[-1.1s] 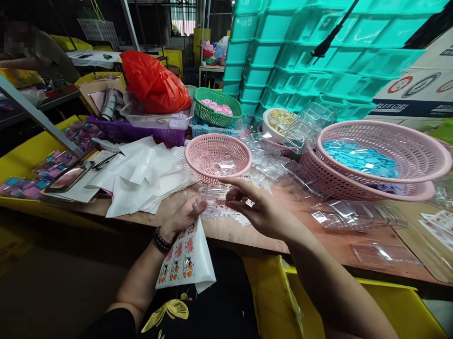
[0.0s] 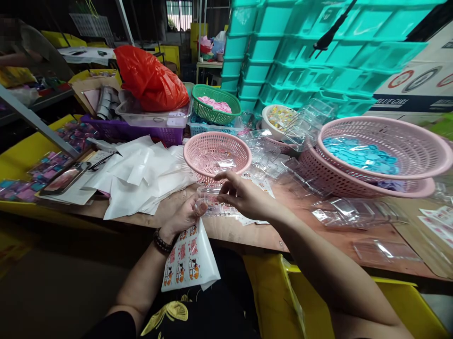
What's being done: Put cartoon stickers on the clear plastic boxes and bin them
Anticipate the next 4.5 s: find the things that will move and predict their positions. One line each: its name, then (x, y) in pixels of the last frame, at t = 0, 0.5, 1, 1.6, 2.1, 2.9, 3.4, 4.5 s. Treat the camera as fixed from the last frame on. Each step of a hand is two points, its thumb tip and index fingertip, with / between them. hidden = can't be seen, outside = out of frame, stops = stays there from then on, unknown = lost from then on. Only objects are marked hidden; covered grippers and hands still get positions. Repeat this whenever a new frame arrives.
cartoon sticker sheet: (190, 259) (193, 259) (190, 255) (204, 212) (209, 213) (200, 236) (145, 232) (191, 230)
clear plastic box: (213, 199) (213, 196) (234, 159) (221, 164) (221, 164) hidden hidden hidden
left hand: (208, 200)/(217, 191) (208, 201)/(214, 193) (197, 194)/(202, 188) (179, 174)/(187, 185) (209, 210)/(206, 209) (192, 219)/(191, 217) (165, 206)/(163, 213) (189, 185)/(201, 193)
right hand: (218, 196)/(211, 182) (215, 195)/(221, 176) (225, 166)/(232, 148) (206, 207)/(205, 191) (213, 209)/(214, 210) (215, 146)/(211, 127) (211, 155)/(197, 142) (233, 189)/(235, 189)

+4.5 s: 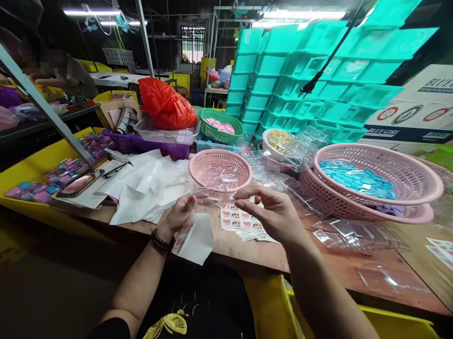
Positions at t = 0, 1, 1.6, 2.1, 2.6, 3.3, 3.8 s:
cartoon sticker sheet: (193, 237) (198, 240) (199, 242) (198, 232) (215, 224) (231, 243) (231, 235)
clear plastic box: (210, 198) (209, 200) (215, 201) (225, 173) (226, 179) stops
left hand: (195, 195)/(204, 203) (201, 201)/(199, 210) (203, 203)/(210, 204) (192, 192)/(201, 200) (213, 212)/(207, 196) (232, 226)/(225, 230) (220, 224)/(218, 224)
right hand: (234, 200)/(236, 200) (208, 199)/(219, 206) (210, 204)/(223, 188) (225, 173)/(233, 160) (217, 217)/(224, 219) (239, 223)/(235, 226) (268, 178)/(270, 162)

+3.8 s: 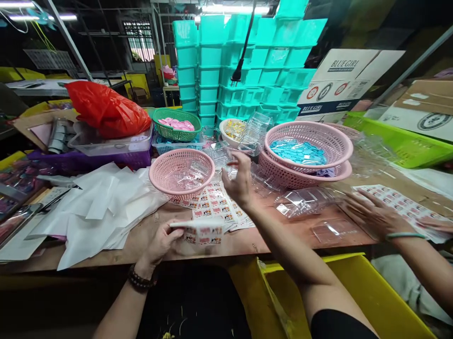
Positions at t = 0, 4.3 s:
cartoon sticker sheet: (200, 235) (173, 252)
left hand: (186, 229)/(186, 228) (147, 205)/(151, 203)
right hand: (224, 170)/(223, 154) (170, 259)/(178, 237)

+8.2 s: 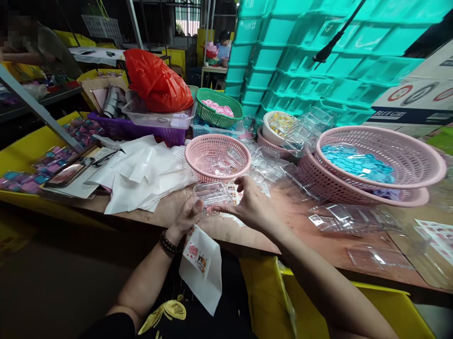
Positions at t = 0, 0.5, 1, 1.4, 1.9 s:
cartoon sticker sheet: (202, 267) (207, 251) (201, 225) (215, 222) (226, 235)
clear plastic box: (213, 196) (215, 150) (198, 151) (212, 164) (212, 164)
left hand: (203, 197)/(215, 187) (193, 186)/(196, 185) (190, 183)/(189, 182) (210, 208)/(207, 190) (221, 205)/(215, 212)
right hand: (213, 206)/(229, 185) (205, 154)/(226, 132) (189, 154)/(200, 141) (218, 210)/(226, 210) (226, 211)/(227, 213)

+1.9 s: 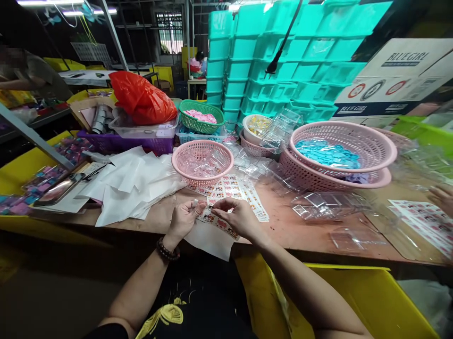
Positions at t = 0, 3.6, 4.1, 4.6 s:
cartoon sticker sheet: (212, 231) (148, 305) stops
left hand: (205, 203)/(202, 211) (181, 240)/(196, 239) stops
right hand: (210, 208)/(212, 210) (191, 234)/(202, 238) stops

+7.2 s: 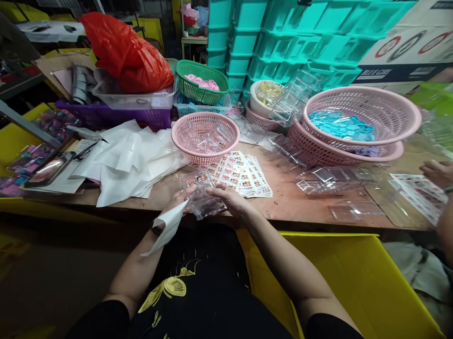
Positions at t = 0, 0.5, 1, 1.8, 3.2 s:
cartoon sticker sheet: hidden hidden (154, 206) (200, 230) (210, 222)
clear plastic box: (197, 185) (189, 176) (182, 169) stops
clear plastic box: (208, 203) (213, 199) (209, 182) (207, 185) (209, 180)
right hand: (203, 189)/(205, 191) (209, 187)/(213, 187) (211, 171)/(215, 177) (203, 204)/(205, 212) (209, 169)/(221, 174)

